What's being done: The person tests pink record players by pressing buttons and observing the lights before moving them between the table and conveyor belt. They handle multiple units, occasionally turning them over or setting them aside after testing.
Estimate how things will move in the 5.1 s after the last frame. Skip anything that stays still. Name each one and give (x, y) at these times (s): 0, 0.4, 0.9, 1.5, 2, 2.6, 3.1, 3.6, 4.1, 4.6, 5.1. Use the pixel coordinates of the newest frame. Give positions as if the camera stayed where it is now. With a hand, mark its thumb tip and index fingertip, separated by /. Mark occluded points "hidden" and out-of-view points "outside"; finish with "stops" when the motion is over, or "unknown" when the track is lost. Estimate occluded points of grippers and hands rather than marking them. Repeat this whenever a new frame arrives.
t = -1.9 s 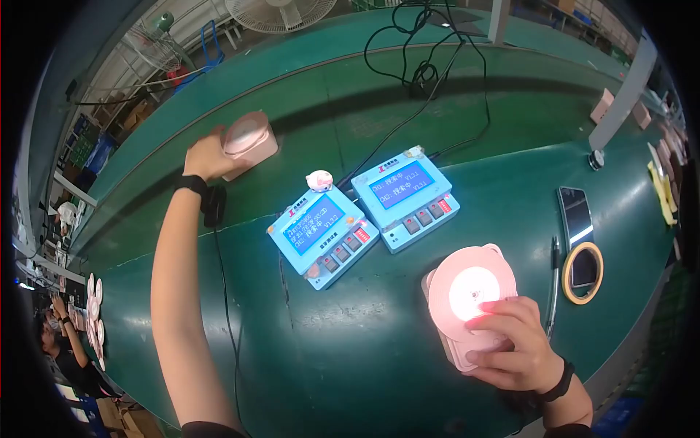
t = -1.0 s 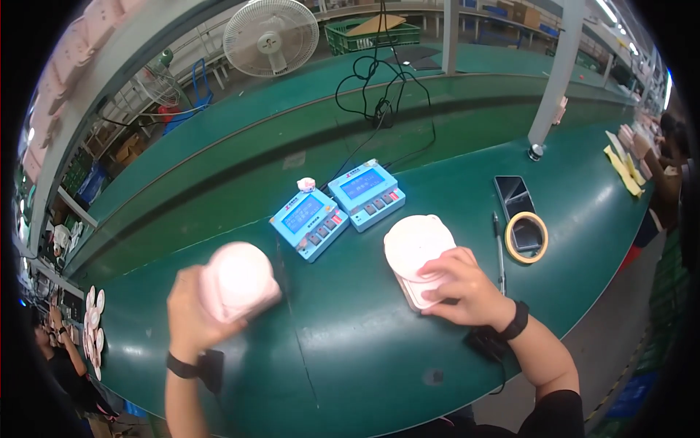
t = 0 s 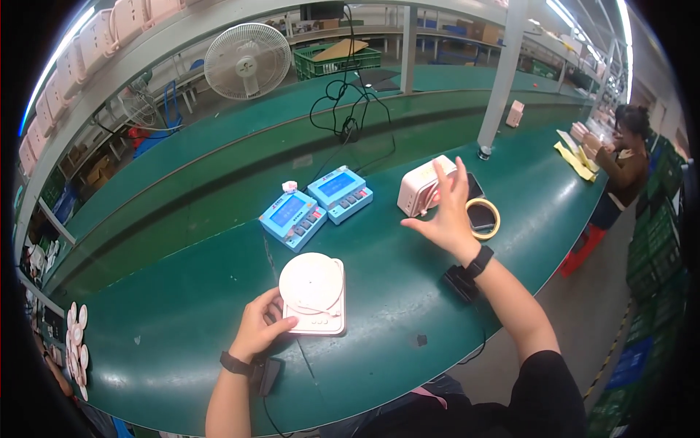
pink record player: (427, 186) (428, 158) (439, 128) (388, 154) stops
left hand: (296, 322)/(288, 291) (299, 321)/(291, 290) (309, 321)/(298, 291) (306, 318)/(295, 290) (305, 321)/(292, 286) (312, 314)/(281, 262) (311, 313)/(278, 261) unknown
right hand: (411, 208)/(440, 164) (427, 176)/(418, 141) (452, 142)/(443, 129) (383, 360)/(341, 344) (347, 341)/(332, 257) (357, 323)/(330, 247) unknown

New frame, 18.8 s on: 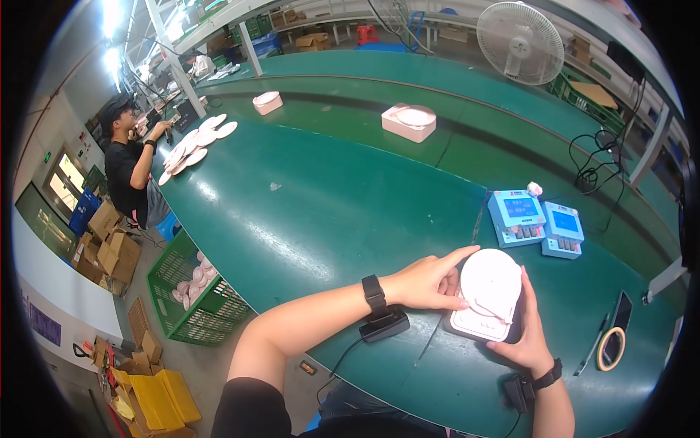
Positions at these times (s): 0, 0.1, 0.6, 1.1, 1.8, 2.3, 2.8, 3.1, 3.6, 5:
pink record player: (487, 293) (487, 293) (487, 295) (499, 307) (515, 323) (511, 324) (518, 321) (521, 313) (537, 306) (539, 310)
pink record player: (409, 122) (409, 122) (409, 122) (409, 122) (409, 122) (493, 146) (495, 149) (473, 256) (517, 307) (517, 300)
left hand: (462, 307)/(475, 244) (462, 307)/(475, 243) (461, 308)/(474, 245) (466, 324)/(484, 260) (453, 260)/(463, 203) (457, 155)/(483, 130) (453, 168)/(468, 109) (422, 265)/(439, 192) (451, 306)/(467, 233) (459, 313)/(471, 237)

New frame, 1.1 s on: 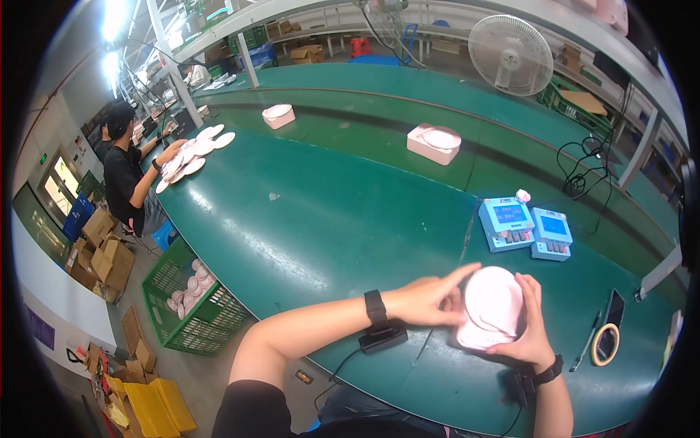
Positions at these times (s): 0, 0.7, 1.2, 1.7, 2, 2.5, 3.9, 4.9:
pink record player: (491, 309) (507, 324) (504, 324) (510, 322) (513, 314) (528, 307) (531, 310) (529, 314)
pink record player: (434, 142) (434, 142) (468, 158) (465, 157) (437, 250) (470, 292) stops
left hand: (461, 327)/(475, 265) (446, 266)/(454, 212) (448, 167)/(473, 141) (445, 179)/(458, 122) (416, 272)/(432, 202) (445, 309)/(459, 240) (453, 316)/(462, 243) (445, 317)/(454, 249)
right hand: (484, 356)/(517, 277) (489, 369)/(514, 313) (485, 369)/(508, 315) (488, 361)/(522, 303) (496, 352)/(527, 294) (508, 346)/(540, 286) (510, 350)/(545, 288) (537, 337)/(549, 287)

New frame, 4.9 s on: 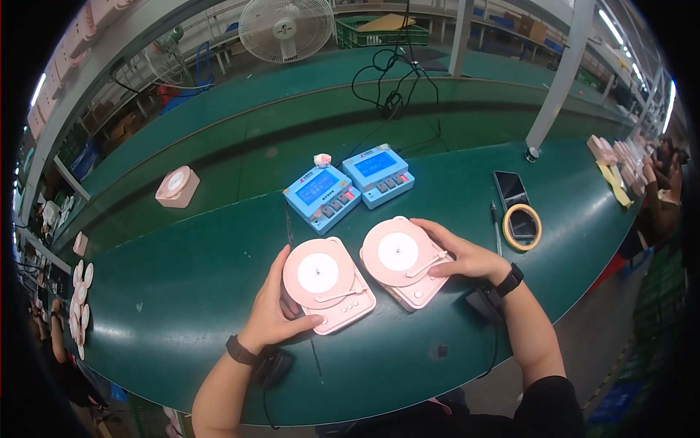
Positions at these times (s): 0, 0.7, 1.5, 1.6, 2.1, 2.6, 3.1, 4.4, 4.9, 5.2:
pink record player: (406, 261) (405, 262) (406, 261) (408, 261) (404, 261) (405, 265) (401, 265) (457, 203) (460, 204) (458, 197)
pink record player: (327, 284) (326, 283) (327, 284) (328, 284) (325, 284) (402, 267) stops
pink record player: (177, 186) (177, 186) (177, 186) (177, 186) (177, 186) (252, 156) (243, 165) (346, 306) (356, 304) (301, 314)
left hand: (319, 321)/(288, 252) (302, 303)/(280, 249) (305, 301)/(284, 250) (306, 301)/(285, 251) (300, 296)/(282, 248) (242, 181)/(246, 135) (229, 198)/(227, 143) (309, 324)/(283, 262) (334, 319)/(306, 254) (338, 316)/(311, 252)
right hand: (429, 277)/(413, 220) (436, 280)/(413, 219) (434, 281)/(414, 218) (435, 281)/(414, 217) (427, 313)/(416, 297) (424, 323)/(419, 305) (419, 320)/(417, 306) (453, 245)/(457, 230) (459, 245)/(462, 228) (464, 234)/(468, 218)

